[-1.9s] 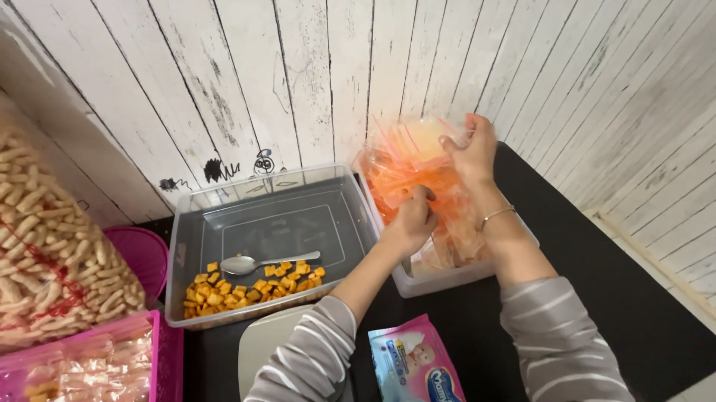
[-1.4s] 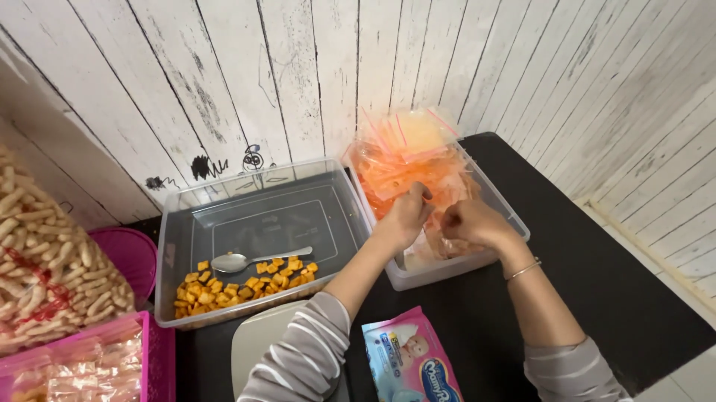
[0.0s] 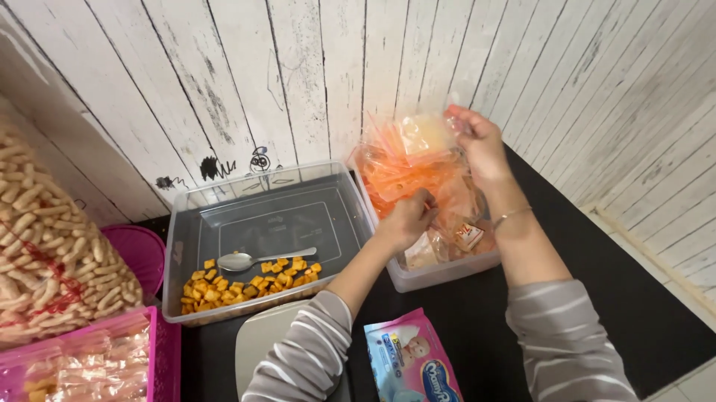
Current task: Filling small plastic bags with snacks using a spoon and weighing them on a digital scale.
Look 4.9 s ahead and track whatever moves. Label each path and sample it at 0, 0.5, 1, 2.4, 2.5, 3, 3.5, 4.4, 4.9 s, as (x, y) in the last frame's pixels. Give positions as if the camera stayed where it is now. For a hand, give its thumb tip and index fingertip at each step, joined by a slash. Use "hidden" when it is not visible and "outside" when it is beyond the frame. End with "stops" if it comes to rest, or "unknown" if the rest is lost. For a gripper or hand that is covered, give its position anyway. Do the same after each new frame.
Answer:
small clear zip bag: hidden hidden hidden (348, 204) (336, 212) (262, 232) (255, 253) (248, 238) (254, 241)
left hand: (434, 211)/(431, 204) (433, 215)/(429, 207) (434, 213)/(432, 204) (352, 205)/(346, 201) (333, 210)/(330, 207) (258, 240)/(253, 239) (267, 255)/(258, 255) (259, 254)/(231, 238) (242, 242)/(225, 224)
right hand: (457, 135)/(453, 106) (424, 155)/(415, 153) (460, 189)/(456, 176) (400, 192)/(408, 189) (382, 193)/(389, 189) (275, 232)/(269, 229) (257, 269)/(252, 248) (273, 244)/(270, 239) (275, 246)/(268, 237)

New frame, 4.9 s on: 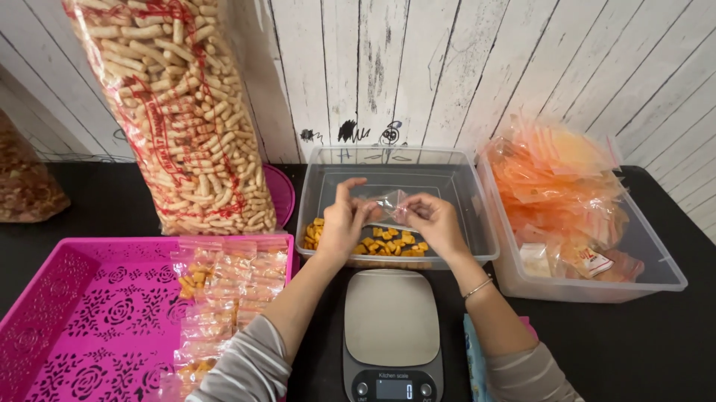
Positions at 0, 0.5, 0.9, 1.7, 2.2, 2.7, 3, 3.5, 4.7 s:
small clear zip bag: (385, 205) (392, 214) (384, 218) (384, 226) (367, 207) (367, 204) (368, 203) (371, 204) (372, 219)
metal spoon: (392, 227) hidden hidden hidden (397, 232) (396, 206) (446, 201) (412, 227) (411, 199)
left hand: (375, 204)/(365, 183) (381, 209)/(373, 213) (374, 207)/(362, 213) (397, 245)/(393, 211) (380, 214)/(368, 191) (380, 212)/(366, 185) (380, 211)/(368, 186) (382, 213)/(369, 189) (386, 228)/(374, 198)
right hand: (401, 215)/(398, 205) (405, 215)/(411, 211) (393, 219)/(395, 210) (387, 230)/(390, 221) (419, 241)/(417, 231) (424, 191)/(426, 187) (469, 178)/(473, 172) (433, 206)/(432, 198) (436, 184)/(439, 174)

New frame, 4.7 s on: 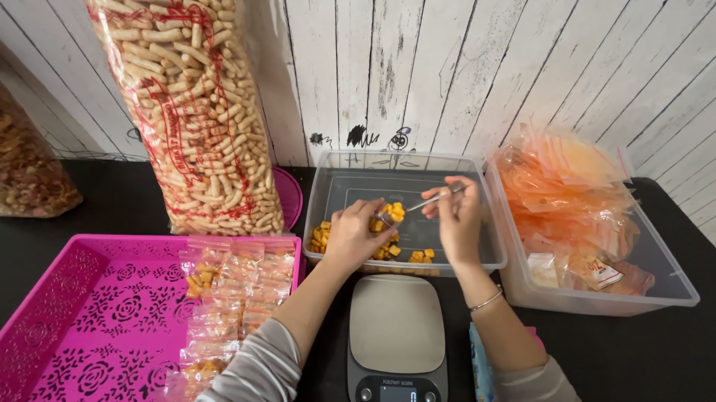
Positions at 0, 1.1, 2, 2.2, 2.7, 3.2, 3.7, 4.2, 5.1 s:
small clear zip bag: (380, 223) (370, 204) (367, 204) (367, 204) (375, 211) (374, 210) (370, 209) (370, 208) (378, 223)
metal spoon: (422, 204) (453, 213) (411, 233) (413, 229) (441, 184) (425, 189) (413, 193) (401, 194) (430, 221)
left hand: (394, 233)/(383, 202) (375, 204)/(366, 185) (379, 207)/(362, 181) (379, 207)/(362, 181) (389, 215)/(370, 187) (388, 215)/(368, 189) (386, 214)/(364, 186) (386, 212)/(363, 186) (400, 221)/(378, 213)
right hand: (446, 190)/(449, 181) (486, 192)/(488, 184) (433, 216)/(436, 210) (441, 213)/(446, 205) (484, 179)/(494, 175) (459, 186)/(465, 184) (438, 203)/(444, 198) (418, 213)/(418, 209) (462, 207)/(462, 201)

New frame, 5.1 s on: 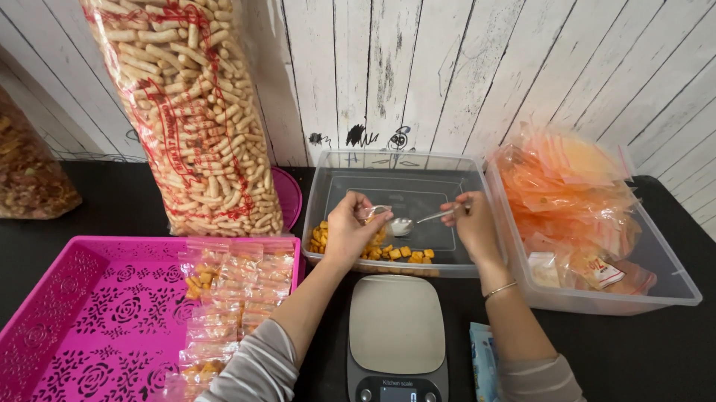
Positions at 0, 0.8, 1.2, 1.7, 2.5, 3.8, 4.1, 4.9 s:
small clear zip bag: (376, 221) (382, 224) (383, 225) (395, 216) (403, 208) (403, 233) (406, 245) (404, 313)
metal spoon: (427, 219) (409, 243) stops
left hand: (398, 219)/(377, 211) (394, 221)/(380, 215) (394, 219)/(389, 211) (404, 224)/(390, 202) (399, 237)/(385, 196) (395, 222)/(394, 218) (407, 232)/(405, 221) (391, 283)/(392, 271)
right hand: (460, 204)/(460, 198) (382, 246)/(383, 222) (384, 235)/(388, 226) (396, 217)/(399, 209) (398, 231)/(400, 211) (407, 218)/(404, 205) (407, 227)/(407, 219) (409, 278)/(413, 278)

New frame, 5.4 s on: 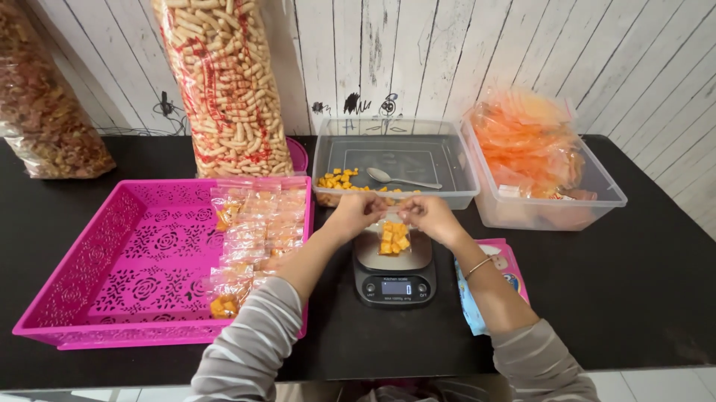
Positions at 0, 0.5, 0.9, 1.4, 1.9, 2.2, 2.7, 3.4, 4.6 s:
small clear zip bag: (394, 232) (394, 234) (394, 234) (394, 234) (392, 234) (393, 232) (393, 227) (390, 204) (208, 206)
left hand: (382, 216)/(384, 208) (370, 199)/(368, 193) (366, 198)/(366, 194) (367, 200)/(366, 196) (370, 204)/(366, 200) (377, 210)/(375, 198) (387, 216)/(383, 205) (380, 194)/(379, 190) (194, 187)/(195, 190)
right hand: (400, 214)/(400, 211) (423, 204)/(423, 197) (427, 204)/(426, 199) (422, 205)/(420, 201) (398, 210)/(394, 207) (392, 214)/(394, 211) (388, 207)/(386, 195) (410, 194)/(410, 180) (223, 195)/(219, 185)

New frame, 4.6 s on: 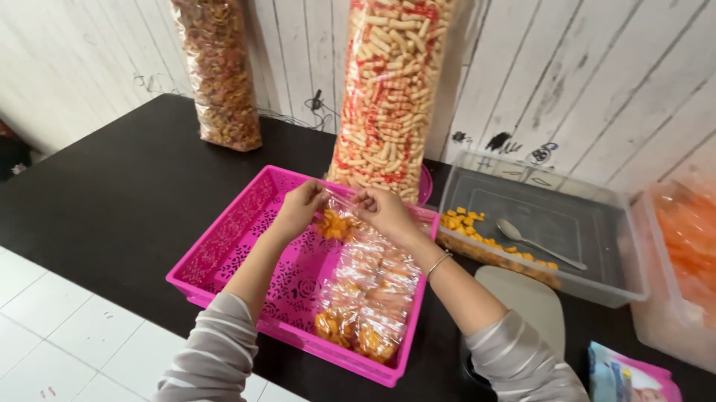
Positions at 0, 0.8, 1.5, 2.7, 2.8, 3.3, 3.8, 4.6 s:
small clear zip bag: (337, 219) (342, 222) (342, 222) (340, 222) (340, 222) (360, 223) stops
bundle of orange-tinted plastic bags: (688, 234) (688, 234) (688, 234) (688, 234) (688, 234) (688, 234) (688, 234) (682, 250)
left hand: (327, 194)/(326, 196) (343, 213)/(340, 210) (338, 210)/(337, 207) (337, 209)/(338, 205) (339, 211)/(339, 202) (384, 189)/(381, 187) (602, 230)/(598, 223) (702, 303)/(715, 288)
right hand: (353, 211)/(351, 200) (350, 222)/(352, 213) (355, 219)/(358, 217) (357, 220)/(359, 218) (355, 217)/(357, 216) (404, 202)/(406, 197) (588, 237)/(594, 237) outside

